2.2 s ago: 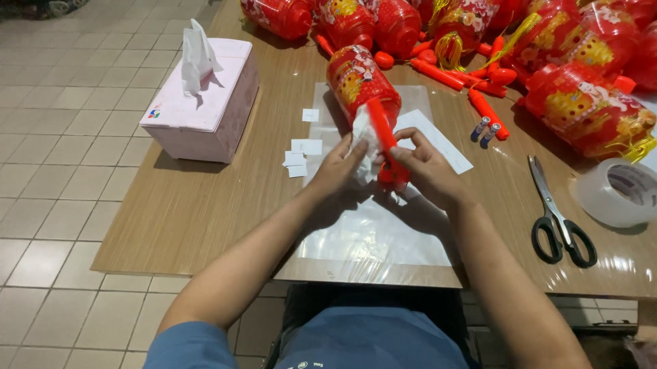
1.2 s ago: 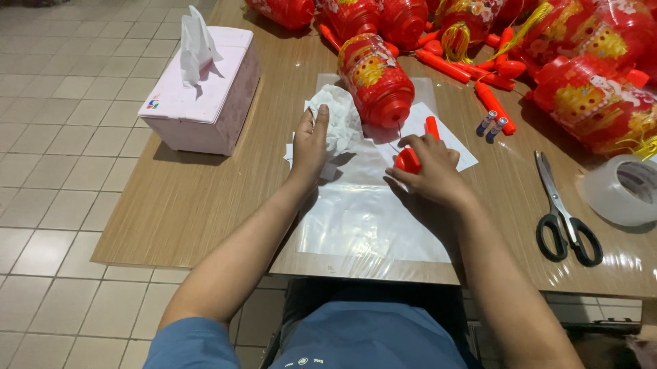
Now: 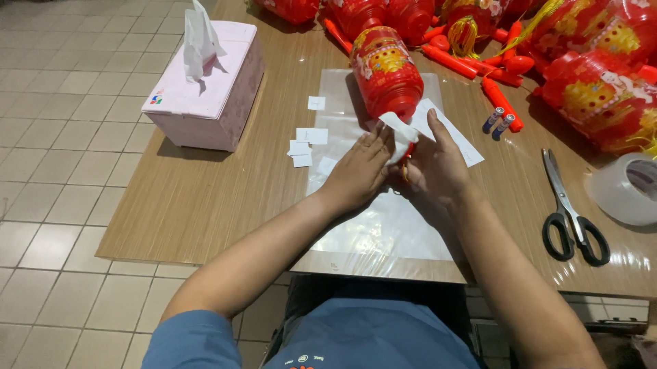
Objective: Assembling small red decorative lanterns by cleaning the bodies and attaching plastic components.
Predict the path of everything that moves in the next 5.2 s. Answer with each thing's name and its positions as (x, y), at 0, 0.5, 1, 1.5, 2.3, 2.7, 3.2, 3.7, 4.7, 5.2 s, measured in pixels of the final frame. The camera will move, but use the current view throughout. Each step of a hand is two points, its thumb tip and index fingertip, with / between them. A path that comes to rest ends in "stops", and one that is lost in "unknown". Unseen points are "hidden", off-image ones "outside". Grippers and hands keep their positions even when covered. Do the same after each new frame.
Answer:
crumpled white tissue: (400, 136) (410, 141) (408, 140) (405, 136) (409, 141) (413, 149) (411, 137) (353, 106) (369, 113) (395, 134)
red heart-shaped plastic piece: (409, 151) hidden hidden hidden hidden hidden hidden (419, 141) (398, 151) hidden
left hand: (396, 166)/(393, 146) (403, 173)/(409, 148) (406, 175)/(414, 150) (396, 168)/(406, 141) (405, 172)/(412, 143) (407, 177)/(424, 147) (401, 165)/(412, 134) (354, 117)/(355, 102) (370, 136)/(375, 113) (391, 170)/(406, 144)
right hand: (429, 105)/(381, 126) (439, 112)/(398, 127) (428, 108)/(388, 129) (428, 109)/(380, 127) (428, 103)/(385, 133) (430, 116)/(400, 139) (429, 90)/(371, 149) (425, 123)/(409, 104) (397, 149)/(397, 125) (426, 123)/(405, 134)

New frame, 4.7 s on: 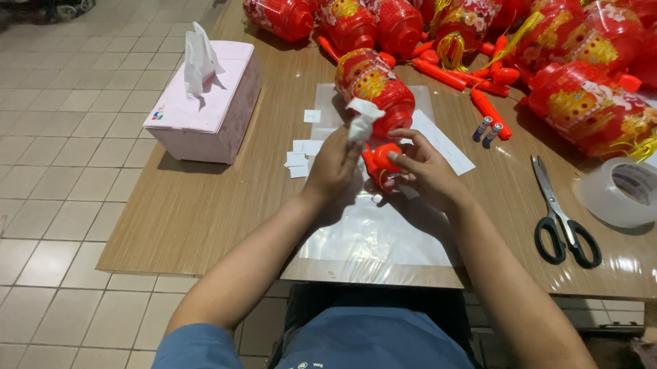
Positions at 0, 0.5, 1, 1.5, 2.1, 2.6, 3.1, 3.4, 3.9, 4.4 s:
crumpled white tissue: (361, 123) (388, 142) (391, 146) (387, 145) (384, 138) (377, 142) (374, 144) (374, 143) (375, 147) (374, 141)
red heart-shaped plastic piece: (387, 158) hidden hidden hidden (393, 158) (392, 153) (394, 147) (394, 147) (399, 143) (409, 139)
left hand: (363, 145)/(368, 123) (384, 178)/(398, 152) (393, 185)/(407, 161) (393, 181)/(407, 155) (380, 165)/(385, 142) (377, 146)/(386, 135) stops
right hand: (390, 156)/(389, 134) (416, 131)/(397, 143) (422, 124)/(397, 144) (416, 121)/(390, 145) (429, 118)/(398, 140) (391, 161)/(399, 131) (399, 151)/(414, 131) (398, 151)/(412, 136) (404, 146)/(416, 134) (413, 136)/(421, 127)

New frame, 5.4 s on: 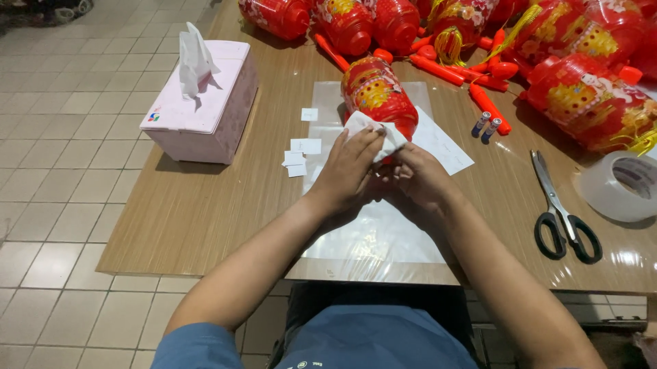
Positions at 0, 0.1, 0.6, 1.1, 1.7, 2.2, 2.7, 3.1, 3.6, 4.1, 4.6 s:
crumpled white tissue: (378, 133) (375, 136) (380, 140) (364, 125) (372, 131) (384, 139) (351, 150) (357, 152) (334, 146) (357, 159) (370, 157)
red lantern with yellow tassel: (379, 98) (377, 100) (379, 97) (374, 118) (374, 129) (391, 126) (409, 134) (393, 125) (357, 108) (406, 136) (411, 142)
left hand: (376, 164)/(386, 136) (372, 162)/(380, 139) (379, 170)/(389, 147) (359, 147)/(362, 125) (367, 158)/(371, 131) (383, 171)/(388, 165) (349, 137)/(347, 148) (367, 149)/(357, 152) (356, 155)/(334, 147) (345, 175)/(354, 163) (371, 165)/(360, 159)
right hand: (391, 152)/(391, 151) (384, 153)/(381, 151) (384, 166)/(388, 155) (368, 207)/(360, 194) (396, 135)/(389, 121) (405, 134)/(399, 126) (409, 127)/(420, 98) (380, 147)/(397, 107) (365, 160)/(381, 121) (447, 103)/(473, 97) (418, 126)/(429, 107)

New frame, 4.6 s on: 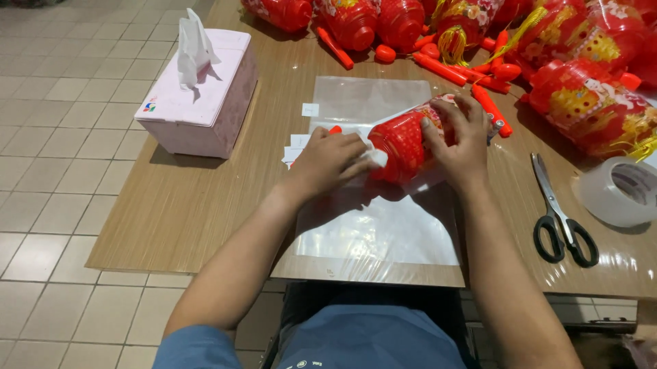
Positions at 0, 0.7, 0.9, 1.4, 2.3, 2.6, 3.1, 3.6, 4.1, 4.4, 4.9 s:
crumpled white tissue: (373, 155) (361, 141) (359, 138) (386, 159) (344, 131) (340, 151) (326, 163) (343, 144) (332, 112) (330, 116) (318, 110)
red lantern with yellow tassel: (416, 140) (405, 157) (403, 158) (410, 152) (408, 142) (407, 140) (401, 151) (412, 131) (392, 150) (386, 159) (388, 153)
red heart-shaped plastic piece: (352, 209) (352, 209) (352, 209) (352, 209) (352, 209) (352, 209) (302, 131) (324, 115) (315, 113) stops
left hand: (374, 163)/(362, 157) (366, 145)/(356, 151) (362, 146)/(355, 153) (383, 174)/(377, 169) (346, 147)/(344, 151) (344, 147)/(347, 149) (344, 131)/(349, 135) (335, 139)/(346, 135) (324, 129)/(331, 129) (324, 131)/(332, 130) (318, 114)/(313, 129)
right hand: (423, 125)/(434, 105) (417, 124)/(438, 123) (417, 124)/(430, 124) (423, 115)/(435, 118) (424, 162)/(440, 120) (429, 151)/(441, 121) (448, 143)/(423, 135) (442, 140)/(443, 117) (412, 182)/(418, 127) (412, 192)/(414, 132) (408, 184)/(415, 128)

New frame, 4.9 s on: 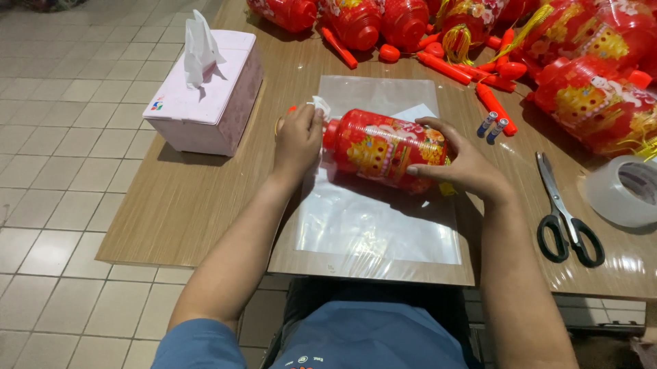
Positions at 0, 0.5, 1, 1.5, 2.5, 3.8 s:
crumpled white tissue: (320, 108) (368, 118) (378, 136) (393, 147) (342, 106) (333, 102)
red lantern with yellow tassel: (389, 151) (389, 158) (386, 155) (382, 152) (379, 156) (374, 148)
left hand: (321, 111)/(316, 127) (383, 154)/(386, 125) (397, 181)/(410, 142) (412, 195)/(424, 156) (364, 132)/(365, 106) (352, 127)/(353, 101)
right hand: (409, 181)/(416, 125) (397, 182)/(399, 126) (401, 203)/(400, 129) (398, 195)/(402, 126) (390, 206)/(391, 126) (379, 200)/(388, 126)

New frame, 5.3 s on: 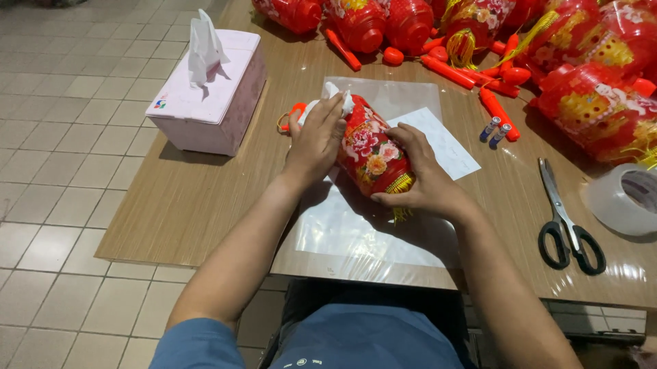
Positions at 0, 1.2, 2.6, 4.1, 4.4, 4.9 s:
crumpled white tissue: (335, 103) (349, 111) (406, 162) (360, 113) (389, 141) (340, 99)
red lantern with yellow tassel: (370, 149) (373, 146) (407, 183) (388, 154) (389, 145) (374, 152)
left hand: (345, 121)/(347, 99) (373, 147)/(376, 119) (407, 227)/(431, 188) (374, 155)/(379, 118) (403, 197)/(417, 153) (356, 126)/(361, 102)
right hand: (373, 203)/(385, 131) (378, 204)/(398, 131) (428, 129)/(410, 120) (386, 199)/(398, 115) (396, 185)/(414, 116) (378, 202)/(385, 133)

